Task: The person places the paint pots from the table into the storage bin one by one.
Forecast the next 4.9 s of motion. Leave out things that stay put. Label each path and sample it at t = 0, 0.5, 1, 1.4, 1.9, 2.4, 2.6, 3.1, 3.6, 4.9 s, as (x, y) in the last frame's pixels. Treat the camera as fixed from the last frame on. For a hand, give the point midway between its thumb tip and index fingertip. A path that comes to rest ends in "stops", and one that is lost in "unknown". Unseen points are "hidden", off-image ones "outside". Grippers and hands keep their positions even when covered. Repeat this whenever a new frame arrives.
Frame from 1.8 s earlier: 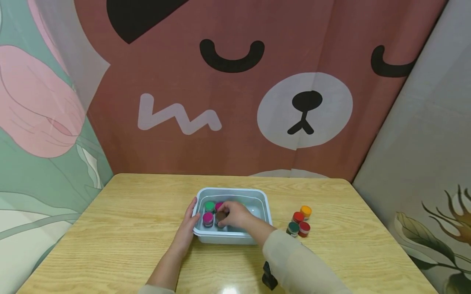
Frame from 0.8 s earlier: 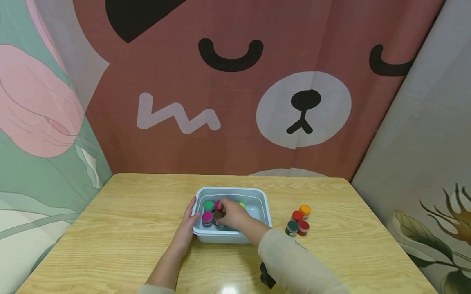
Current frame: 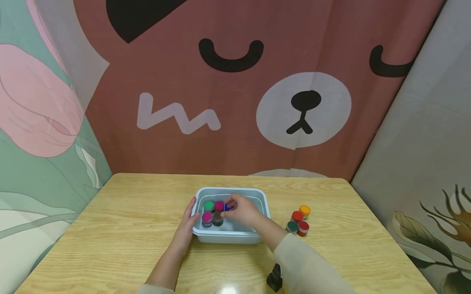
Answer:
right hand: (224, 211) (234, 206) (248, 204) (263, 204) (279, 204) (295, 207) (300, 210) (306, 216) (307, 222) (303, 226)

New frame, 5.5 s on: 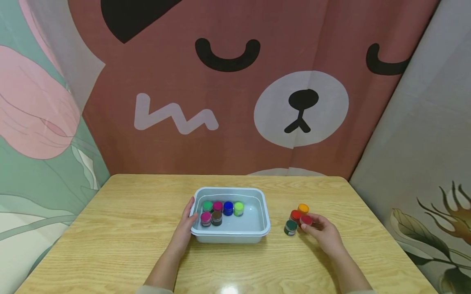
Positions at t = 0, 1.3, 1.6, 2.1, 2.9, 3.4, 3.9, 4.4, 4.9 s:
dark red paint pot: (306, 223) (288, 205) (278, 202) (258, 198) (237, 202) (232, 207) (230, 213) (228, 217) (228, 218)
right hand: (306, 220) (288, 202) (278, 200) (258, 196) (236, 201) (230, 207) (229, 214) (228, 219) (228, 220)

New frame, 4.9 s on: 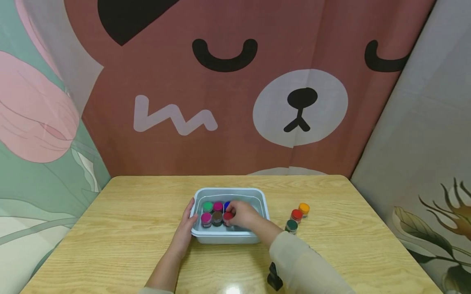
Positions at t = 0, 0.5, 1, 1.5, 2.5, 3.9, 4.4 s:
right hand: (228, 220) (229, 217) (232, 209) (242, 202) (273, 199) (293, 219) (292, 224)

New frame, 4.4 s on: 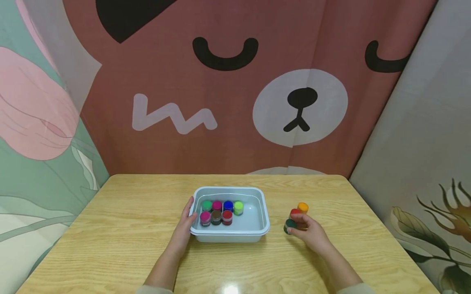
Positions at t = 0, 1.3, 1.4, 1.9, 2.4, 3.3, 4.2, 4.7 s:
dark green paint pot: (290, 226) (290, 225) (290, 225) (289, 219) (286, 212) (268, 199) (247, 203) (239, 208)
right hand: (291, 223) (291, 224) (291, 223) (290, 217) (287, 209) (268, 197) (246, 202) (239, 209)

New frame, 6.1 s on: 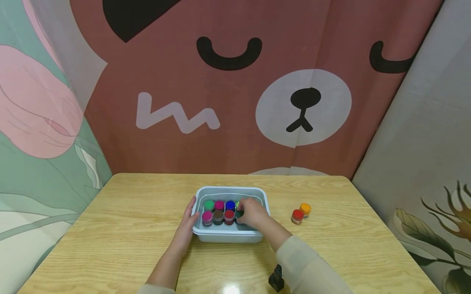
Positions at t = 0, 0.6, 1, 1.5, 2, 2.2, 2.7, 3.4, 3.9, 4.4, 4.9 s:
right hand: (240, 218) (242, 207) (253, 198) (274, 195) (290, 200) (295, 200) (305, 202) (308, 206) (306, 207) (308, 207) (312, 201)

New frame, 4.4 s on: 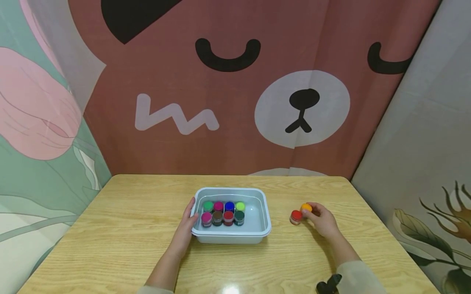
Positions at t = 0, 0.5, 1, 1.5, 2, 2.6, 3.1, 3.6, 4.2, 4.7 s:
orange paint pot: (306, 211) (309, 206) (306, 202) (300, 199) (285, 199) (264, 201) (249, 203) (238, 207) (226, 215) (224, 221)
right hand: (307, 207) (311, 202) (306, 196) (299, 195) (285, 196) (263, 199) (248, 201) (237, 206) (225, 215) (223, 223)

